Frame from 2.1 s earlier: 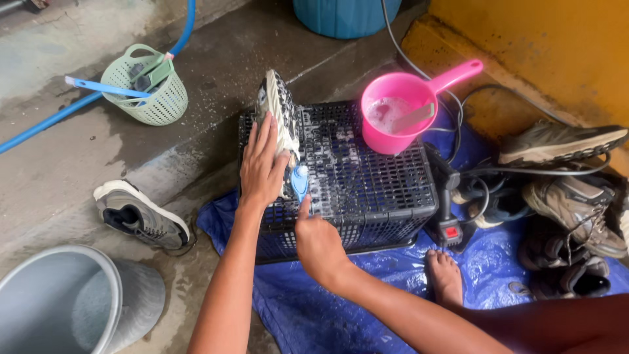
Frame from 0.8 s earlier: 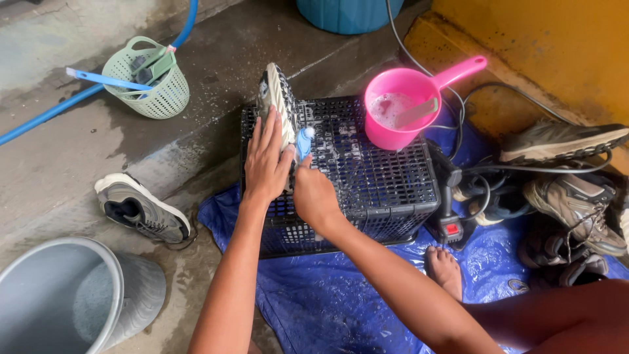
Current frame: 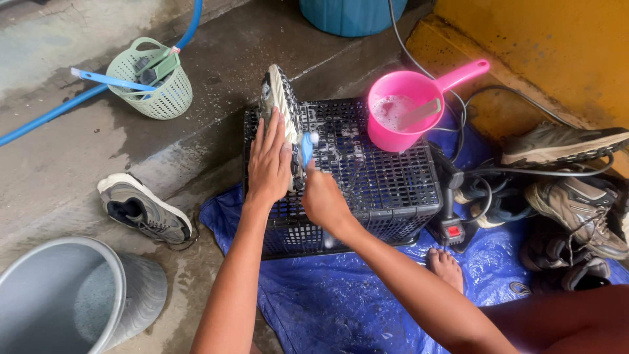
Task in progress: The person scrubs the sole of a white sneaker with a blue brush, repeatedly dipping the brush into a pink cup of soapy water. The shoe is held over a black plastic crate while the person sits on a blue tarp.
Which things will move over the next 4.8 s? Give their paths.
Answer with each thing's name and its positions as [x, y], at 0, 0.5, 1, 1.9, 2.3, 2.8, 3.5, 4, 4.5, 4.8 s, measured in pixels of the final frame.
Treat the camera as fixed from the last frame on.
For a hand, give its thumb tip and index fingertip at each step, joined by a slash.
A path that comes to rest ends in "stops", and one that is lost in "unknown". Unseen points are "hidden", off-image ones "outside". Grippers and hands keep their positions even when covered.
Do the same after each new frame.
white sneaker with black tread: [284, 124] [286, 124] [285, 123] [287, 125] [287, 124] [286, 124] [287, 124] [285, 121] [299, 138] [294, 135]
blue scrub brush: [313, 179] [316, 209] [313, 180] [317, 207] [316, 208] [316, 175] [319, 179] [361, 130] [417, 38] [415, 94]
left hand: [284, 147]/[284, 116] [283, 146]/[284, 115] [286, 146]/[285, 116] [298, 148]/[285, 118] [291, 147]/[284, 117] [293, 145]/[286, 116] [293, 148]/[287, 116] [312, 166]/[285, 114] [289, 175]/[293, 121] [279, 165]/[281, 119]
right hand: [310, 190]/[311, 163] [306, 209]/[305, 201] [302, 177]/[305, 169] [315, 222]/[316, 188] [306, 210]/[310, 191] [307, 177]/[311, 173] [313, 181]/[314, 175] [351, 131]/[351, 133] [405, 53]/[402, 57] [412, 111]/[408, 99]

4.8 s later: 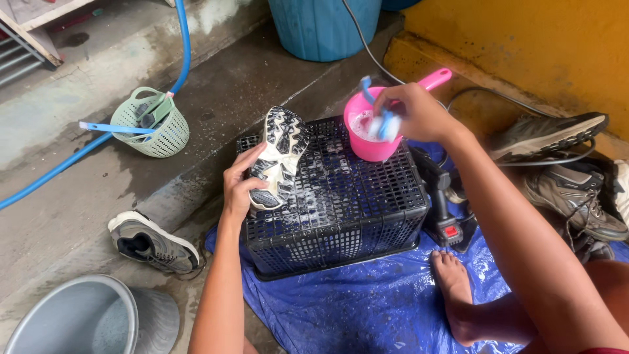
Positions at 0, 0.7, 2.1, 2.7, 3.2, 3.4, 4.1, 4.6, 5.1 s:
white sneaker with black tread: [278, 158] [277, 155] [287, 182] [279, 187] [276, 185] [277, 186] [267, 196] [270, 196] [271, 200]
blue scrub brush: [379, 108] [387, 125] [411, 114] [342, 166] [346, 190] [349, 182] [348, 170] stops
left hand: [267, 187]/[265, 146] [293, 196]/[257, 155] [277, 207]/[299, 174] [289, 191]/[266, 128] [286, 184]/[286, 141] [284, 195]/[289, 142] [282, 196]/[283, 148] [284, 190]/[284, 147] [285, 191]/[281, 147]
right hand: [380, 124]/[374, 114] [377, 135]/[379, 127] [383, 129]/[384, 126] [322, 159]/[311, 143] [309, 178]/[307, 168] [311, 175]/[309, 166] [307, 167]/[304, 160] [311, 168]/[309, 163] [302, 172]/[303, 167]

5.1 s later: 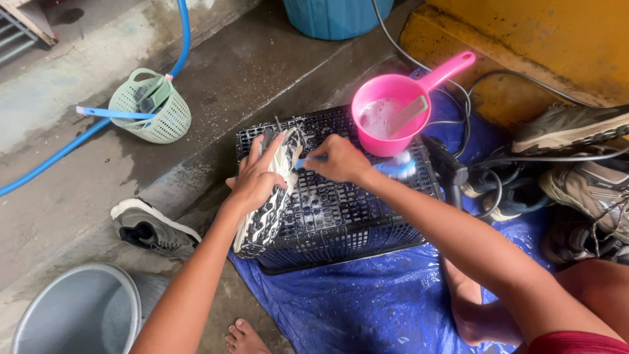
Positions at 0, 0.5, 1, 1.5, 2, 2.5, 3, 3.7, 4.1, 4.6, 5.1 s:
white sneaker with black tread: [270, 195] [281, 197] [280, 212] [275, 213] stops
blue scrub brush: [358, 166] [354, 159] [358, 167] [352, 173] [354, 167] [349, 165] [342, 159] [342, 161] [341, 159] [341, 160] [341, 146]
left hand: [285, 186]/[282, 137] [292, 181]/[273, 133] [293, 204]/[277, 142] [281, 204]/[271, 138] [283, 205]/[274, 139] [277, 207]/[270, 139] [272, 208]/[264, 137] [272, 209]/[266, 140] stops
right hand: [303, 165]/[306, 158] [302, 159]/[305, 159] [302, 170]/[303, 166] [289, 171]/[288, 166] [293, 171]/[294, 166] [288, 178]/[288, 172] [285, 174]/[280, 165] [290, 178]/[288, 173] [291, 176]/[293, 170] stops

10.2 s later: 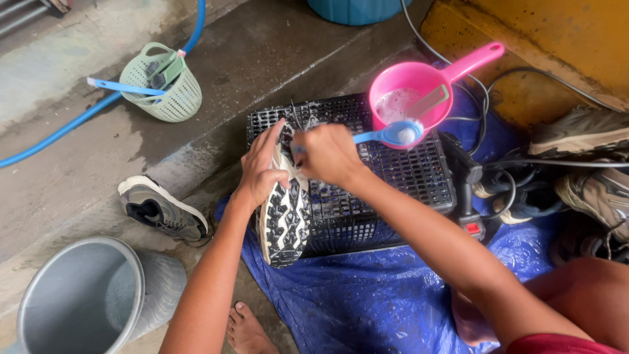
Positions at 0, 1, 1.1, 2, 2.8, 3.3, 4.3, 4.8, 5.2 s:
blue scrub brush: [359, 139] [363, 143] [364, 139] [361, 145] [360, 138] [403, 117] [370, 161] [370, 152] [370, 154]
left hand: [286, 189]/[283, 120] [290, 186]/[288, 121] [288, 187]/[286, 121] [289, 185]/[285, 120] [289, 185]/[285, 119] [291, 188]/[307, 127] [295, 187]/[293, 126] [298, 184]/[300, 128] [295, 186]/[299, 127]
right hand: [303, 159]/[305, 154] [304, 164]/[311, 157] [304, 152]/[310, 145] [302, 162]/[307, 155] [302, 150]/[308, 142] [337, 132]/[346, 119] [312, 155]/[314, 150] [311, 159]/[312, 155] [315, 150]/[325, 149]

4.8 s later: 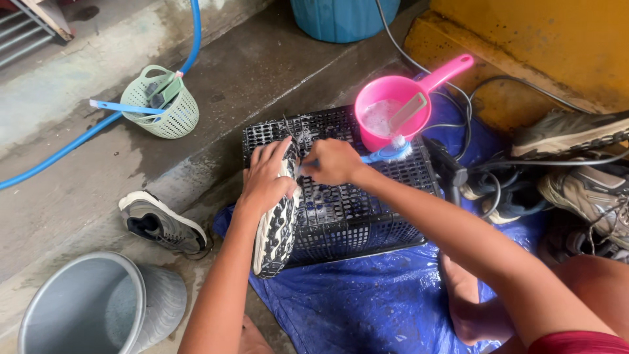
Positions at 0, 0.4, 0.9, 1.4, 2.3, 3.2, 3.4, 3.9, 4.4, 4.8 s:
blue scrub brush: [358, 160] [358, 162] [352, 149] [351, 149] [348, 142] [352, 146] [350, 147] [353, 149] [359, 161] [350, 155]
right hand: [302, 169]/[303, 165] [306, 161]/[316, 159] [304, 171]/[312, 166] [311, 165]/[316, 166] [304, 176]/[312, 172] [311, 164]/[317, 167] [307, 174]/[314, 175] [313, 171]/[317, 174] [312, 177]/[320, 177] [314, 185]/[314, 187]

